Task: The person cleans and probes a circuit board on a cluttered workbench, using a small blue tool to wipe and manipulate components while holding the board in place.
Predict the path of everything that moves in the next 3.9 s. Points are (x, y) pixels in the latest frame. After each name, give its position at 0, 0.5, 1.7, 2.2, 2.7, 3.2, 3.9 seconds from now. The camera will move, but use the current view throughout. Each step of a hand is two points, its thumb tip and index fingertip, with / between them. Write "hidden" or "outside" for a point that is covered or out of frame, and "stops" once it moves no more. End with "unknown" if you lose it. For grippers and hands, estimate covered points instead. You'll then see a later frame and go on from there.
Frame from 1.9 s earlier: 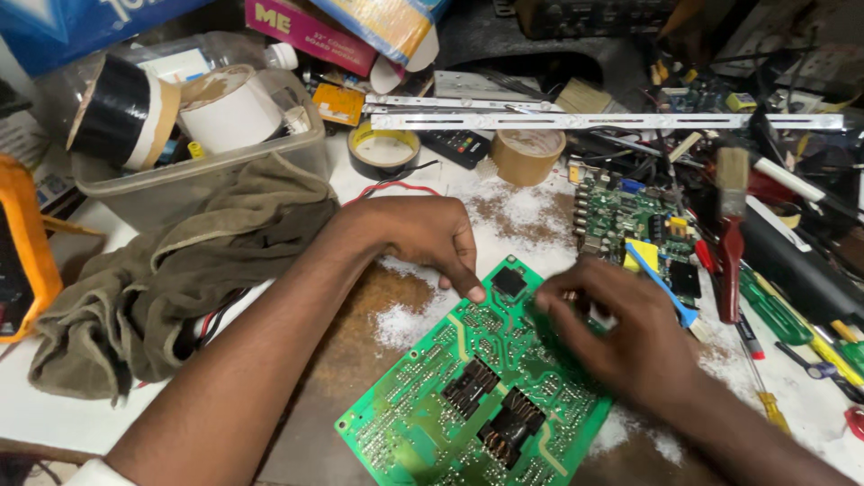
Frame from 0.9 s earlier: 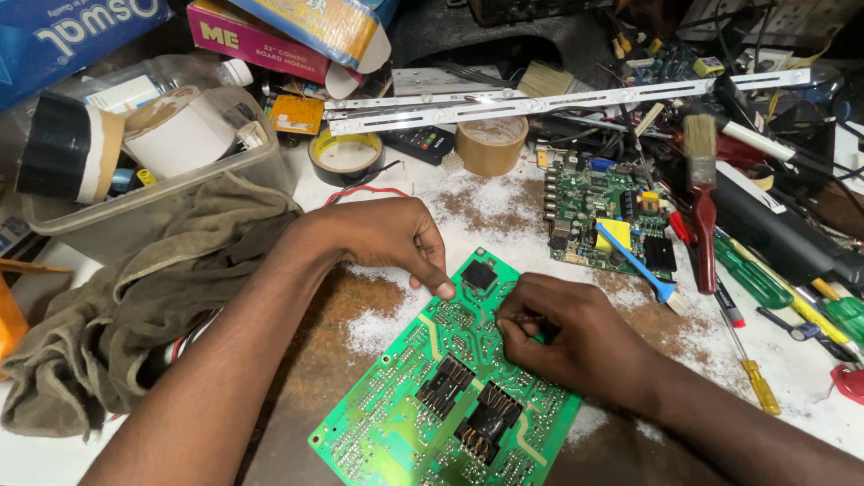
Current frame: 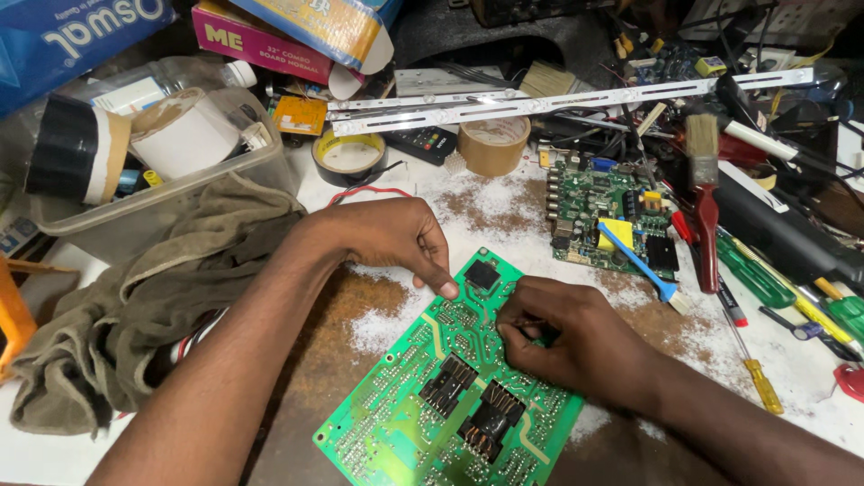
large green circuit board: (459, 387) (460, 388) (460, 388) (460, 388) (459, 389) (461, 387) (467, 369)
left hand: (446, 297)/(434, 289) (448, 298)/(433, 289) (448, 298)/(435, 290) (447, 298)/(430, 291) (446, 301)/(429, 292) (447, 298)/(432, 289) (472, 282)/(458, 275)
right hand: (506, 337)/(506, 326) (508, 339)/(510, 328) (505, 336)/(509, 331) (504, 327)/(512, 325) (500, 311)/(499, 306) (502, 317)/(503, 305) (523, 313)/(521, 302)

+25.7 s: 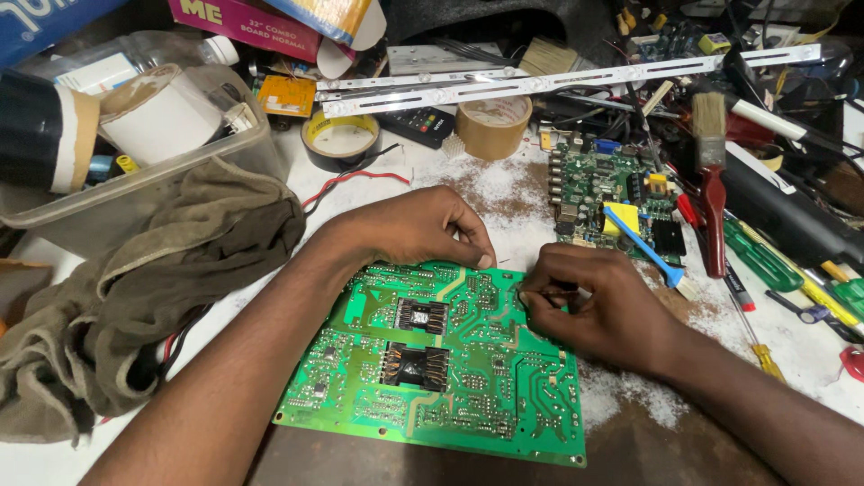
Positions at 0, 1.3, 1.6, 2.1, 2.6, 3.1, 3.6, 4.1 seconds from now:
right hand: (530, 303)/(530, 296) (530, 301)/(535, 297) (528, 301)/(534, 296) (525, 302)/(533, 300) (523, 303)/(541, 302) stops

